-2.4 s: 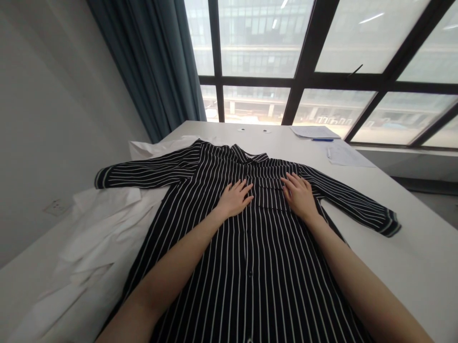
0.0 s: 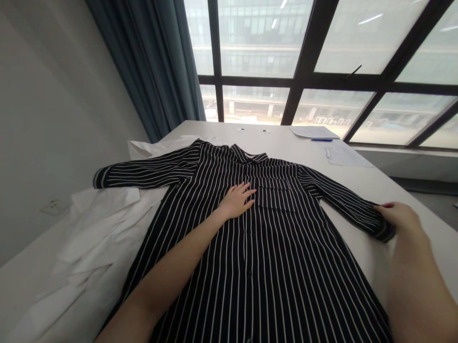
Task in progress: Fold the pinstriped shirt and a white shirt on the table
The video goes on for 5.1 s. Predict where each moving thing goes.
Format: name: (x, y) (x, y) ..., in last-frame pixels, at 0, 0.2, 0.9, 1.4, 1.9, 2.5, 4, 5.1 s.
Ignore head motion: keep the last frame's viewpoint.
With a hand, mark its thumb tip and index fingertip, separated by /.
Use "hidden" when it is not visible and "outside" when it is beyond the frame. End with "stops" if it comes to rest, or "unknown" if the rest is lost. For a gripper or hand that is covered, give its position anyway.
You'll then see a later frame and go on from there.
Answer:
black pinstriped shirt: (245, 233) (245, 233) (245, 233) (245, 233) (245, 233) (245, 233) (246, 237) (244, 252)
left hand: (254, 200)/(256, 190) (253, 196)/(255, 186) (248, 186)/(254, 185) (251, 200)/(259, 196) (249, 197)/(257, 195) (270, 219)/(270, 223) (246, 180)/(248, 172) (237, 174)/(238, 167)
right hand: (374, 202)/(377, 205) (368, 183)/(374, 184) (302, 180)/(297, 177) (310, 198)/(309, 196) (317, 195)/(316, 194) (307, 196)/(302, 193) (278, 174)/(273, 171) (270, 174)/(274, 166)

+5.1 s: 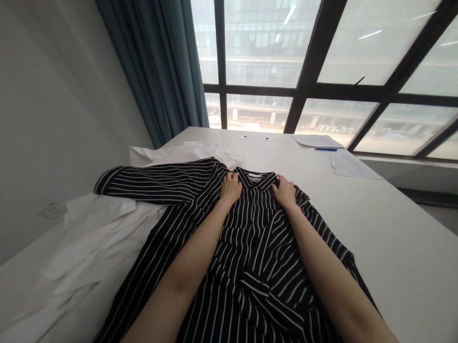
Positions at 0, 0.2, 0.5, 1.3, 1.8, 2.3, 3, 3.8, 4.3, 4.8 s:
black pinstriped shirt: (245, 269) (245, 270) (244, 270) (245, 266) (245, 269) (245, 268) (246, 267) (249, 252) (252, 247) (252, 248)
left hand: (239, 182)/(239, 175) (238, 180)/(239, 174) (242, 182)/(238, 167) (236, 167)/(240, 163) (236, 180)/(234, 182) (232, 182)/(234, 171) unknown
right hand: (273, 183)/(277, 174) (274, 181)/(277, 175) (271, 182)/(273, 175) (282, 174)/(279, 172) (281, 185)/(285, 191) (284, 191)/(285, 181) (273, 188)/(273, 182) (261, 190)/(264, 181) (285, 176)/(281, 170) (290, 182)/(289, 175)

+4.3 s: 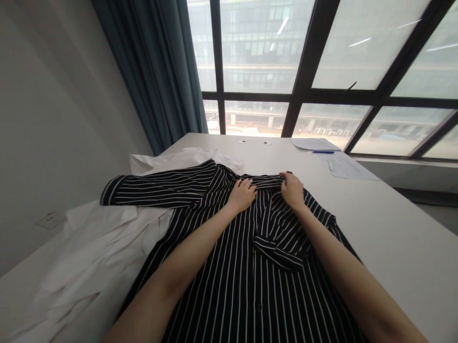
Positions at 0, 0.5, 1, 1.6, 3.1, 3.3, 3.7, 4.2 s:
left hand: (257, 192)/(258, 186) (275, 217)/(279, 208) (270, 215)/(280, 212) (275, 220)/(282, 206) (268, 217)/(278, 208) stops
right hand: (285, 180)/(280, 175) (290, 186)/(288, 179) (301, 177)/(300, 175) (303, 181)/(300, 169) (295, 180)/(292, 172) (299, 178)/(297, 174) (298, 172)/(297, 173) (303, 167)/(298, 165)

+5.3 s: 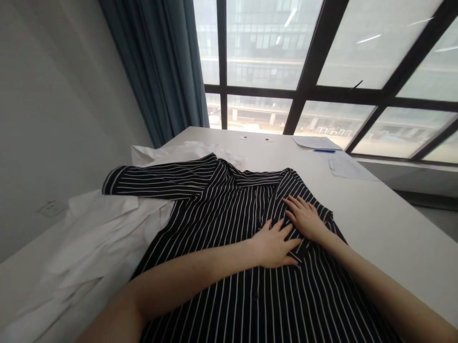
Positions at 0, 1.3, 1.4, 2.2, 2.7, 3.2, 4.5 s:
black pinstriped shirt: (254, 251) (253, 258) (253, 259) (254, 263) (254, 262) (255, 258) (255, 258)
left hand: (298, 261)/(300, 239) (138, 173)/(120, 172) (131, 171)/(115, 169) (214, 210)/(218, 184) (183, 203)/(197, 191) (219, 172)/(220, 164) (228, 187)/(231, 175)
right hand: (287, 210)/(283, 199) (311, 228)/(305, 216) (310, 228)/(303, 216) (260, 221)/(261, 209) (277, 223)/(271, 223) (272, 217)/(264, 216) (271, 215)/(264, 215)

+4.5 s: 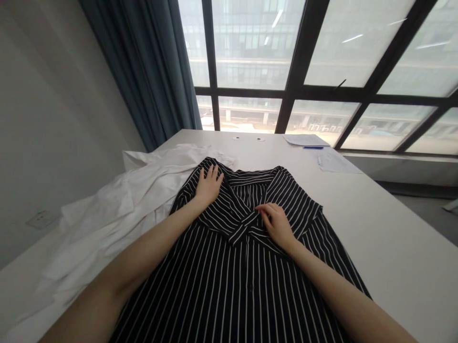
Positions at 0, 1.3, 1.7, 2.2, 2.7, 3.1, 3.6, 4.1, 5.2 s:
left hand: (221, 186)/(223, 175) (230, 206)/(243, 200) (235, 214)/(248, 205) (241, 222)/(246, 213) (242, 221)/(242, 221) (235, 218)/(244, 214) (251, 224)/(246, 223) (239, 213)/(239, 214) (244, 217)/(249, 213)
right hand: (262, 211)/(255, 211) (262, 218)/(251, 211) (270, 203)/(268, 204) (266, 204)/(264, 199) (259, 218)/(260, 222) (262, 208)/(262, 214) (262, 213)/(254, 212) (266, 210)/(257, 208) (268, 238)/(265, 241)

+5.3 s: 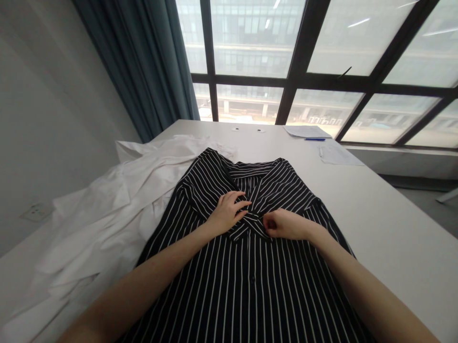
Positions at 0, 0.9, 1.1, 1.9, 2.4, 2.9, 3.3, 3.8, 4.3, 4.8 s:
left hand: (245, 210)/(250, 204) (246, 212)/(252, 201) (246, 213)/(251, 201) (250, 213)/(250, 196) (214, 188)/(213, 178) (239, 204)/(241, 194) (240, 204)/(241, 189) (244, 208)/(247, 197) (241, 212)/(249, 203) (241, 212)/(250, 203)
right hand: (270, 229)/(268, 233) (264, 205)/(258, 194) (263, 207)/(258, 196) (273, 201)/(263, 192) (265, 209)/(256, 201) (264, 209)/(256, 201) (266, 208)/(256, 199) (267, 205)/(261, 194) (266, 206)/(258, 200) (264, 207)/(257, 201)

